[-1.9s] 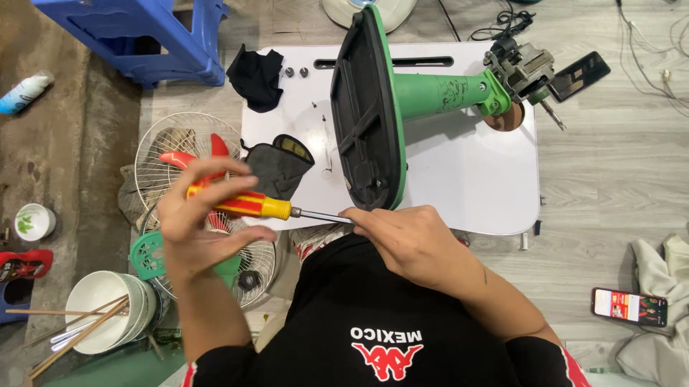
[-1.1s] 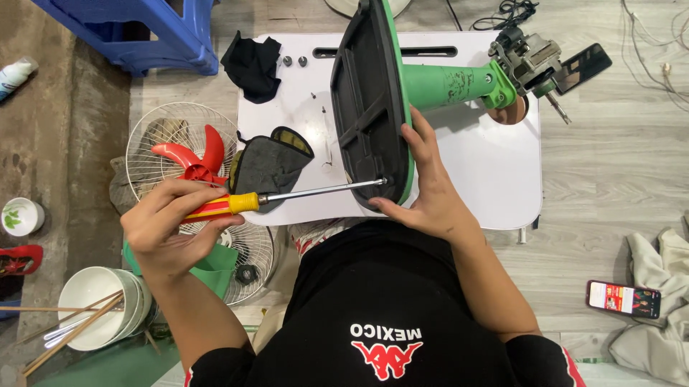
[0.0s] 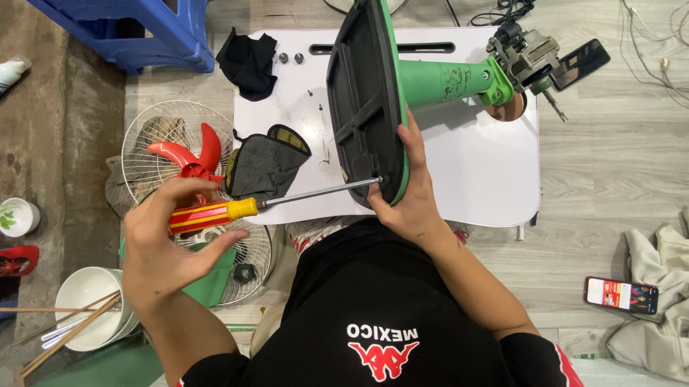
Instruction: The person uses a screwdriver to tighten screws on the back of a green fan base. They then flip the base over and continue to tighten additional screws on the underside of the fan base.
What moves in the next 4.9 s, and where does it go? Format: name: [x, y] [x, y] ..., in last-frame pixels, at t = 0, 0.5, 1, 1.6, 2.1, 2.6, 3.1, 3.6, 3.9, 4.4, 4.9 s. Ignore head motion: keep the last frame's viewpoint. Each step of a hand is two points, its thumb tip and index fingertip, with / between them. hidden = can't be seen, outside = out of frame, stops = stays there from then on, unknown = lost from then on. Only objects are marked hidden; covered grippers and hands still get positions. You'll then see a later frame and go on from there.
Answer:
red and yellow screwdriver: [245, 207] [248, 218] [245, 216] [248, 215] [247, 211] [242, 215] [250, 216] [248, 184] [239, 183] stops
green fan base with neck and motor: [401, 91] [401, 90] [398, 90] [397, 87] [399, 85] [395, 88] [405, 91] [418, 89] [409, 88] stops
left hand: [241, 229]/[213, 188] [237, 236]/[217, 214] [227, 207]/[223, 202] [248, 232]/[223, 196] [235, 220]/[222, 201] [236, 229]/[218, 199] [242, 224]/[230, 206] [241, 197]/[232, 173] [236, 198]/[224, 171] [232, 196]/[222, 167] [233, 187]/[223, 170]
right hand: [373, 187]/[396, 127] [375, 185]/[397, 129] [375, 187]/[391, 131] [378, 186]/[395, 124] [378, 182]/[408, 126] [457, 126]/[457, 115] [479, 57]/[469, 59] [501, 69]/[491, 69] [494, 68]/[484, 69] [448, 141]/[455, 110] [370, 182]/[412, 114]

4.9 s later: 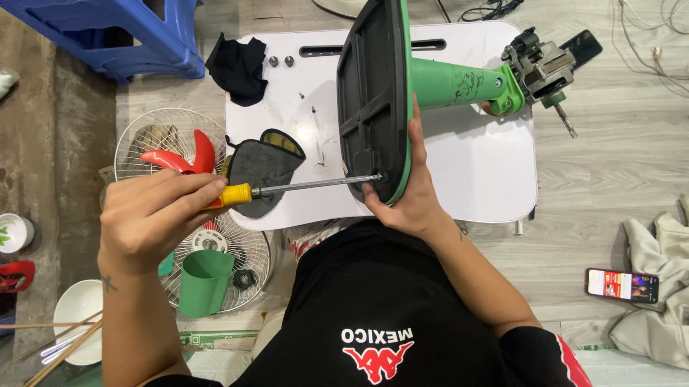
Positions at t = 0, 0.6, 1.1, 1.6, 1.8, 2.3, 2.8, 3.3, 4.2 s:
red and yellow screwdriver: [239, 193] [239, 190] [241, 194] [244, 193] [245, 197] [244, 199] [244, 201] [245, 205] [245, 214]
left hand: [230, 201]/[219, 185] [242, 200]/[222, 175] [243, 201]/[234, 184] [249, 201]/[225, 179] [254, 187]/[235, 179] [259, 215]/[237, 199] [243, 190]/[228, 186] [257, 222]/[238, 204] [254, 224]/[240, 204]
right hand: [367, 189]/[408, 123] [370, 189]/[409, 128] [371, 188]/[406, 126] [375, 189]/[412, 124] [375, 192]/[409, 125] [375, 187]/[408, 128] [376, 190]/[407, 126] stops

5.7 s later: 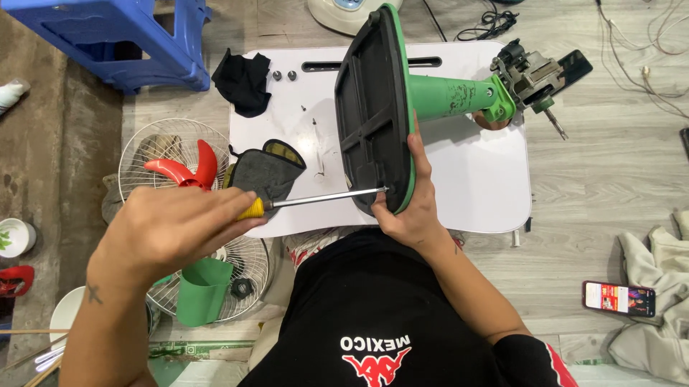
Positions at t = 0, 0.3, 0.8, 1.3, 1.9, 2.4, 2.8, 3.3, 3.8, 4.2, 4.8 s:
left hand: [249, 211]/[244, 197] [263, 216]/[250, 189] [247, 206]/[245, 194] [249, 228]/[238, 194] [249, 204]/[243, 195] [236, 205]/[236, 196] [232, 227]/[230, 189] [217, 200]/[215, 186] [239, 222]/[223, 194] [236, 228]/[220, 199] [233, 234]/[220, 201]
right hand: [380, 195]/[409, 136] [382, 193]/[412, 134] [381, 193]/[407, 135] [383, 195]/[412, 134] [379, 192]/[409, 138] [382, 194]/[411, 135] [380, 198]/[410, 139] [378, 196]/[409, 137] [378, 195]/[410, 138] [379, 195]/[409, 137] [375, 197]/[404, 154]

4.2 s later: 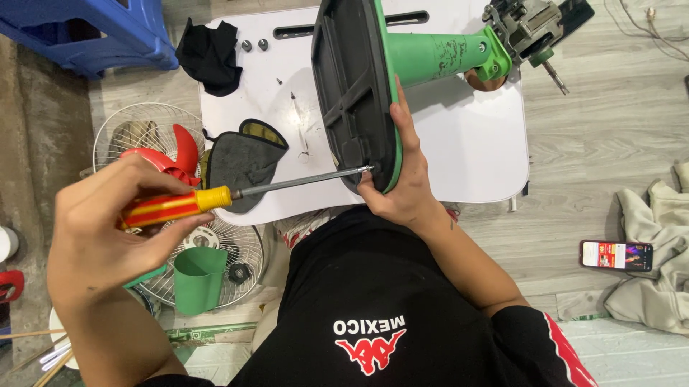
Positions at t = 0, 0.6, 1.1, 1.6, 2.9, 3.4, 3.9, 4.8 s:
red and yellow screwdriver: [216, 198] [220, 204] [221, 206] [220, 200] [221, 210] [211, 211] [231, 191] [297, 165]
small black rubber foot with screw: [375, 168] [375, 168] [373, 175] [371, 173] [369, 171] [364, 177] [361, 181] [352, 187]
left hand: [207, 223]/[184, 194] [205, 230]/[186, 196] [200, 215]/[184, 192] [196, 208]/[182, 186] [181, 250]/[147, 199] [90, 254]/[164, 204] [159, 182]/[203, 182] [298, 189]/[282, 176]
right hand: [364, 174]/[390, 107] [360, 176]/[386, 127] [366, 183]/[368, 170] [370, 182]/[356, 159] [368, 180]/[354, 162] [365, 181]/[351, 166] [359, 184]/[348, 167] [350, 191]/[344, 170]

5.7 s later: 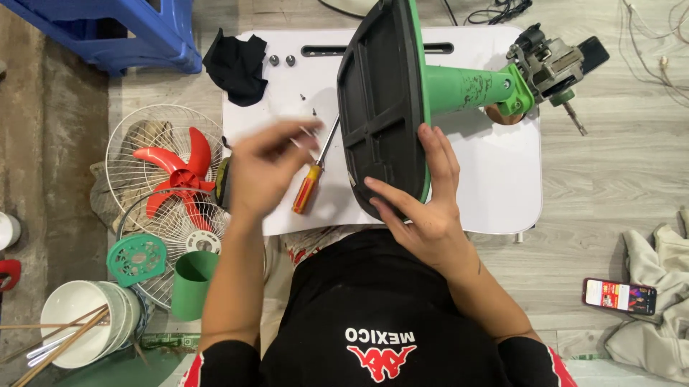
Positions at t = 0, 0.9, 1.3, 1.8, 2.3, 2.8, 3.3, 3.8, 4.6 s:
red and yellow screwdriver: [315, 172] [315, 172] [315, 172] [315, 172] [318, 172] [271, 147] [204, 3] outside outside
green fan base with neck and motor: [420, 99] [417, 90] [417, 90] [419, 92] [424, 90] [436, 96] [434, 98] [426, 81] [423, 75]
small black rubber foot with screw: hidden [276, 26] [276, 43] [282, 44] stops
left hand: [313, 153]/[315, 123] [274, 27]/[281, 19] [277, 39]/[277, 33] [267, 31]/[269, 17] [317, 196]/[300, 163] [259, 168]/[254, 148] [143, 15]/outside outside outside
right hand: [375, 201]/[369, 178] [374, 202]/[366, 183] [374, 202]/[366, 183] [375, 204]/[368, 185] [398, 218]/[426, 158] [485, 60]/outside [415, 43]/[386, 3] [410, 39]/[394, 4] [412, 39]/[396, 4]

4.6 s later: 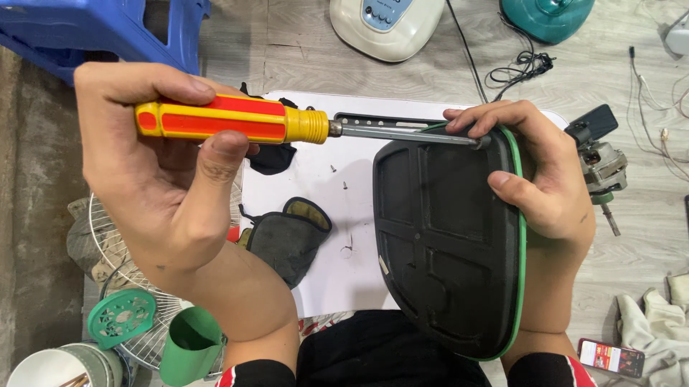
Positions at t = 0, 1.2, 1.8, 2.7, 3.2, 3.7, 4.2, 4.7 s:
red and yellow screwdriver: [307, 126] [312, 126] [303, 120] [306, 134] [320, 165] [332, 169] [335, 155] [336, 163]
green fan base with neck and motor: [500, 218] [502, 220] [501, 220] [501, 217] [498, 218] [495, 224] [493, 225] [492, 232]
left hand: [249, 122]/[185, 85] [259, 122]/[199, 86] [251, 117]/[193, 81] [269, 137]/[219, 103] [296, 177]/[279, 128] [292, 139]/[261, 127] [266, 133]/[267, 100] [235, 136]/[202, 89]
right hand: [495, 184]/[477, 136] [493, 184]/[476, 138] [492, 184]/[475, 137] [493, 183]/[479, 127] [493, 180]/[466, 119] [497, 182]/[460, 117] [491, 184]/[460, 113] [489, 188]/[459, 112]

